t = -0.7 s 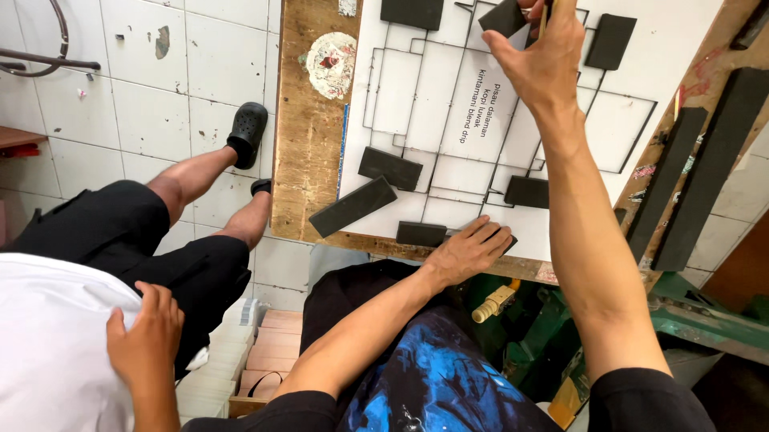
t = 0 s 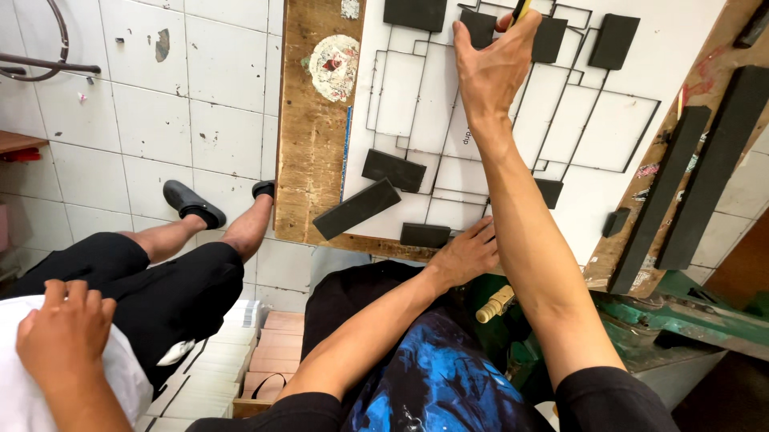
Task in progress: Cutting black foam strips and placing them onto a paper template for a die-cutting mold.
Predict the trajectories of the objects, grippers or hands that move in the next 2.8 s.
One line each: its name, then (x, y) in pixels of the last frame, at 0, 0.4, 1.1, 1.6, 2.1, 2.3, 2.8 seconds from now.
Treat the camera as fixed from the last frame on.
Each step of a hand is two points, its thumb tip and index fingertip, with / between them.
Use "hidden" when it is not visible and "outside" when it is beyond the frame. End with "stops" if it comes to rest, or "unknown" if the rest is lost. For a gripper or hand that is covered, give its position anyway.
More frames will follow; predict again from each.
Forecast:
small black foam block: (477, 29) (476, 30) (476, 32) (475, 30) (522, 12) (481, 16) (466, 17)
yellow and black utility knife: (520, 11) (519, 12) (521, 23) (504, 22) (551, 16) (517, 15) (497, 15)
right hand: (460, 22)/(505, 28) (458, 26)/(505, 29) (488, 37)/(509, 24) (479, 48)/(485, 23) (514, 5)/(537, 5) (491, 26)/(506, 13) (474, 32)/(488, 14)

